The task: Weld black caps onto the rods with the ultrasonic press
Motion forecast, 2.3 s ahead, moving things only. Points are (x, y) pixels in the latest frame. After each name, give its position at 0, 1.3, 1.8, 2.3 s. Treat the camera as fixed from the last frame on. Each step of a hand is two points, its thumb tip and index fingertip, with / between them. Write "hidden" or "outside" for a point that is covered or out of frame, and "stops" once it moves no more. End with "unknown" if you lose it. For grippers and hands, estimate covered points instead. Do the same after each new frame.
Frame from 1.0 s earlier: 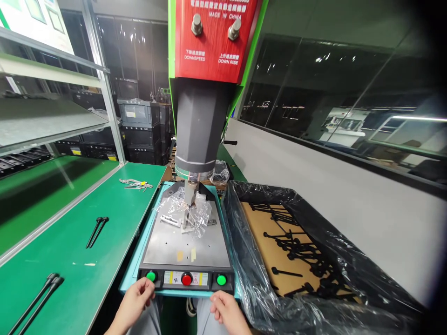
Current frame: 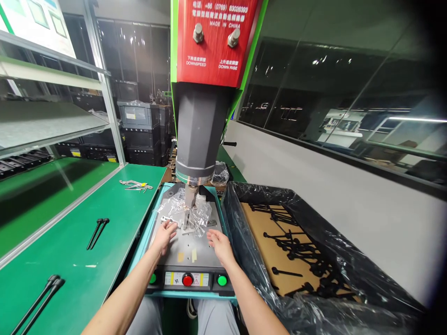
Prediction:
left hand: (177, 222)/(172, 221) (184, 213)/(182, 219) (178, 224)/(180, 232) (156, 304)/(159, 297)

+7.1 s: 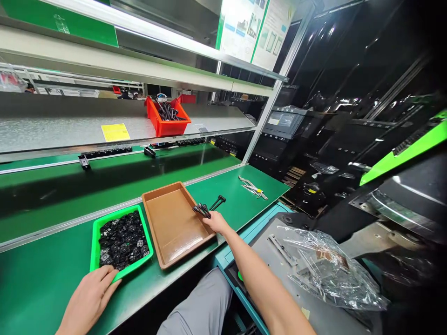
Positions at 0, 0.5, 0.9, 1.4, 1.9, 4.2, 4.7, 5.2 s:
brown tray: (177, 221) (184, 213) stops
bunch of black rods: (203, 212) (191, 215) (181, 208) (184, 222) (188, 217) stops
left hand: (122, 281)/(121, 273) (184, 235)/(182, 228) (189, 216)/(187, 215) (184, 229)/(183, 224) (189, 224)/(189, 217) (137, 240)/(140, 237) (140, 231)/(139, 232) (229, 272)/(226, 257)
right hand: (207, 219)/(209, 222) (188, 225)/(187, 223) (194, 241)/(197, 224) (203, 244)/(203, 236) (221, 248)/(219, 231) unknown

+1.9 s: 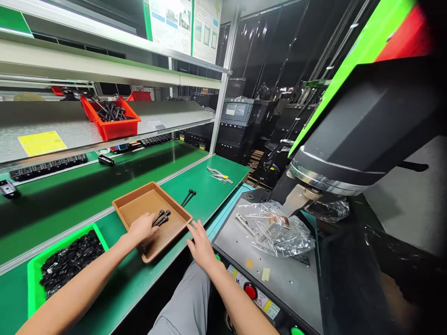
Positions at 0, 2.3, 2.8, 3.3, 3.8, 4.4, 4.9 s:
black rod: hidden hidden hidden hidden (245, 287) (248, 286) (270, 287)
small black cap: hidden hidden hidden (186, 256) (241, 279) (246, 278) (267, 270)
left hand: (157, 228)/(157, 221) (99, 263)/(104, 258) (98, 252)/(99, 254) (189, 265)/(189, 251) (240, 282)/(245, 270) (246, 280)/(254, 270) (259, 260)/(257, 244)

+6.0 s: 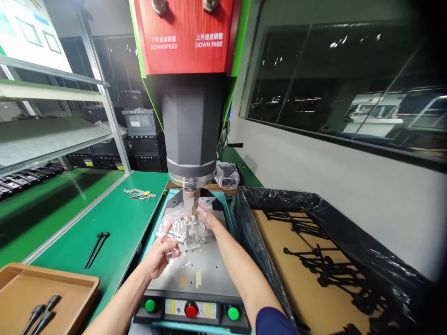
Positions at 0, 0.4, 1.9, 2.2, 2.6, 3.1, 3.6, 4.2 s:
clear plastic film: (186, 226) (194, 220) (196, 223) (195, 226) (198, 230) (195, 236) (195, 232) (197, 231)
left hand: (178, 241)/(173, 221) (185, 225)/(174, 209) (189, 228)/(177, 215) (190, 231)/(177, 217) (191, 238)/(177, 220) (191, 245)/(176, 226) (184, 244)/(172, 231) (150, 307)/(148, 321)

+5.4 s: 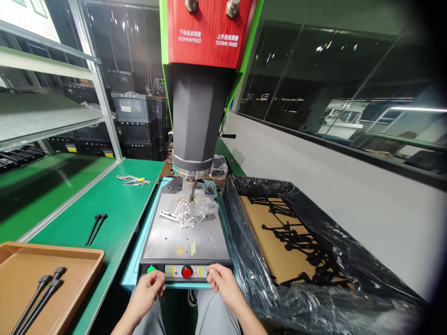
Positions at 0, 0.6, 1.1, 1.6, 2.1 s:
left hand: (166, 273)/(165, 283) (180, 220)/(178, 222) (184, 216)/(182, 219) (184, 215)/(181, 219) (181, 254)/(180, 251)
right hand: (208, 267)/(206, 271) (200, 223)/(198, 219) (191, 202)/(189, 195) (193, 206)/(196, 206) (190, 241)/(192, 242)

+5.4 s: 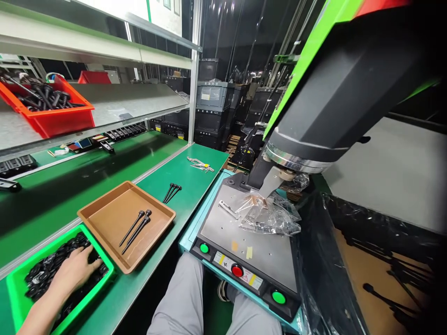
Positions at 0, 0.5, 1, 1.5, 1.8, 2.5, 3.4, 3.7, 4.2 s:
black rod: hidden hidden outside (249, 288) (256, 292) (259, 289) (264, 283) (271, 282) (270, 263)
small black cap: hidden hidden (201, 258) (246, 282) (250, 286) (256, 283) (262, 274) (280, 265) (291, 252)
left hand: (97, 256)/(93, 250) (87, 250)/(88, 254) (204, 265)/(205, 250) (246, 291)/(253, 275) (253, 298)/(258, 282) (257, 289)/(261, 276) (257, 275)/(255, 255) (243, 234)/(236, 228) (247, 214)/(242, 214)

